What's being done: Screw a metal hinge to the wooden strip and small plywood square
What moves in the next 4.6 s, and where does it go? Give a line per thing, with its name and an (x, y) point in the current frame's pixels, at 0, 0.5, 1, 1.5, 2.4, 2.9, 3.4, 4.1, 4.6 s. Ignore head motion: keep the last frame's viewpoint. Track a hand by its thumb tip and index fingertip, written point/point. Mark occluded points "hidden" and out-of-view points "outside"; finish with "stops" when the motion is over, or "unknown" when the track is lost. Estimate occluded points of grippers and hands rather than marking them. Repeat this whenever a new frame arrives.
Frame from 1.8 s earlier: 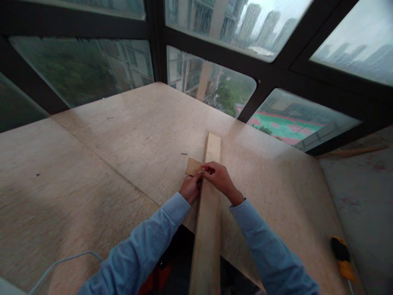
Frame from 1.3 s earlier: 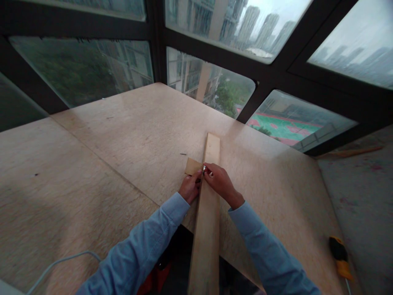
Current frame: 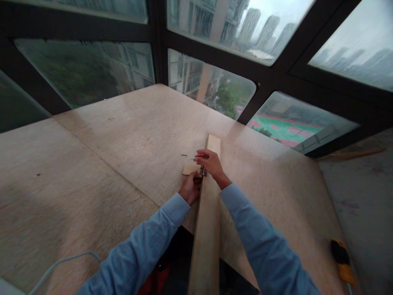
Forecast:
small metal hinge: (203, 170) (204, 171) (204, 171) (210, 170) (210, 175) (207, 175) (206, 176) (206, 181) (204, 176)
small metal screw: (194, 159) (179, 160) (173, 174) stops
small metal screw: hidden hidden hidden hidden hidden (210, 172) (212, 172) (189, 160) (178, 153)
left hand: (199, 173)/(201, 174) (200, 175)/(201, 176) (194, 167)/(206, 169) (189, 169)/(199, 171) (216, 185)/(214, 176) (213, 184)/(213, 175) stops
right hand: (196, 160)/(195, 153) (192, 157)/(188, 150) (198, 188)/(213, 167) (205, 185)/(220, 168) (207, 188)/(221, 174) (212, 173)/(210, 170) (215, 169)/(212, 171) (191, 160)/(186, 161) (202, 162)/(196, 161)

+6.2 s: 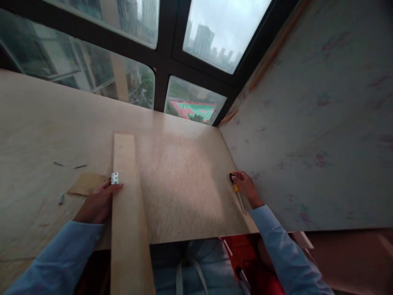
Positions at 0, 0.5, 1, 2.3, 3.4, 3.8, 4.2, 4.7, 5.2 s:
long wooden strip: (128, 201) (128, 206) (129, 212) (131, 210) (129, 209) (128, 210) stops
black and yellow screwdriver: (236, 188) (228, 183) (164, 166) (82, 166) (70, 163) (63, 166) (66, 167) (69, 170) (77, 166)
right hand: (232, 177)/(231, 174) (228, 180)/(227, 178) (177, 165)/(178, 157) (110, 168)/(120, 156) (100, 167)/(109, 155) (98, 169)/(108, 152) (99, 170)/(116, 162) (103, 171)/(115, 166) (109, 169)/(113, 162)

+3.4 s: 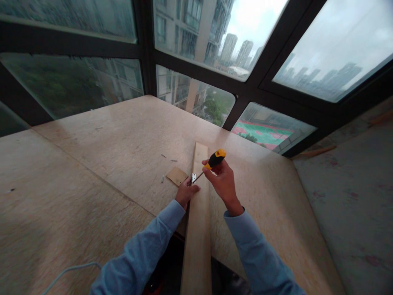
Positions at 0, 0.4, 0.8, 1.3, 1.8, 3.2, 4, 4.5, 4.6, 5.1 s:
right hand: (202, 168)/(207, 160) (202, 169)/(206, 157) (202, 170)/(209, 167) (204, 172)/(208, 170) (206, 171)/(207, 166) (205, 170)/(206, 163) (204, 171)/(208, 160) (202, 174)/(209, 157) (204, 173)/(209, 158) (203, 172)/(208, 160)

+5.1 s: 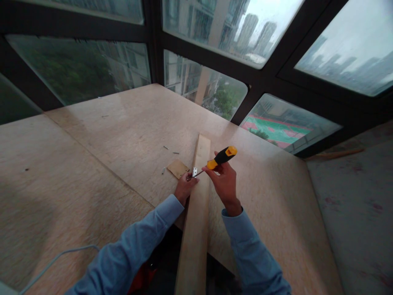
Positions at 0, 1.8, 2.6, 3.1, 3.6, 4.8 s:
right hand: (203, 167)/(210, 156) (207, 167)/(213, 159) (211, 164)/(212, 157) (209, 165)/(215, 159) (212, 164)/(216, 156) (209, 165)/(216, 154)

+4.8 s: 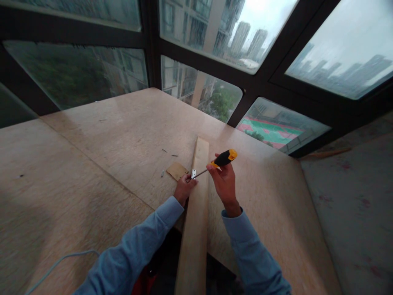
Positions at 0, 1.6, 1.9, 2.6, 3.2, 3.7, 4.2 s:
black and yellow screwdriver: (217, 163) (312, 255) (314, 260) stops
right hand: (207, 167)/(214, 155) (304, 247)/(306, 242) (302, 245)/(307, 242) (204, 182)/(202, 178) (196, 177)/(193, 179) (199, 178)/(193, 178) (198, 168)/(197, 170)

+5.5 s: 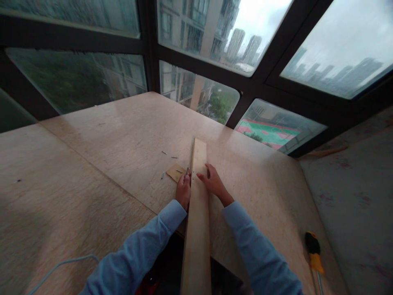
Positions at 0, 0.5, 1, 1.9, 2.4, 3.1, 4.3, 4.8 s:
long wooden strip: (198, 203) (200, 202) (195, 196) (183, 186) (183, 186) (184, 187) (182, 177) (182, 177)
small metal hinge: (188, 172) (192, 169) (176, 169) (163, 157) (161, 158) (161, 164) (155, 162) (155, 162)
left hand: (190, 174)/(192, 172) (196, 172)/(197, 176) (175, 170)/(177, 168) (161, 157)/(164, 152) (161, 159)/(160, 152) (165, 168)/(164, 159) (256, 251)/(256, 233) (295, 247)/(294, 242)
right hand: (197, 173)/(203, 163) (189, 189)/(207, 172) (188, 182)/(204, 163) (181, 170)/(194, 158) (185, 175)/(194, 161) (189, 178)/(196, 165) unknown

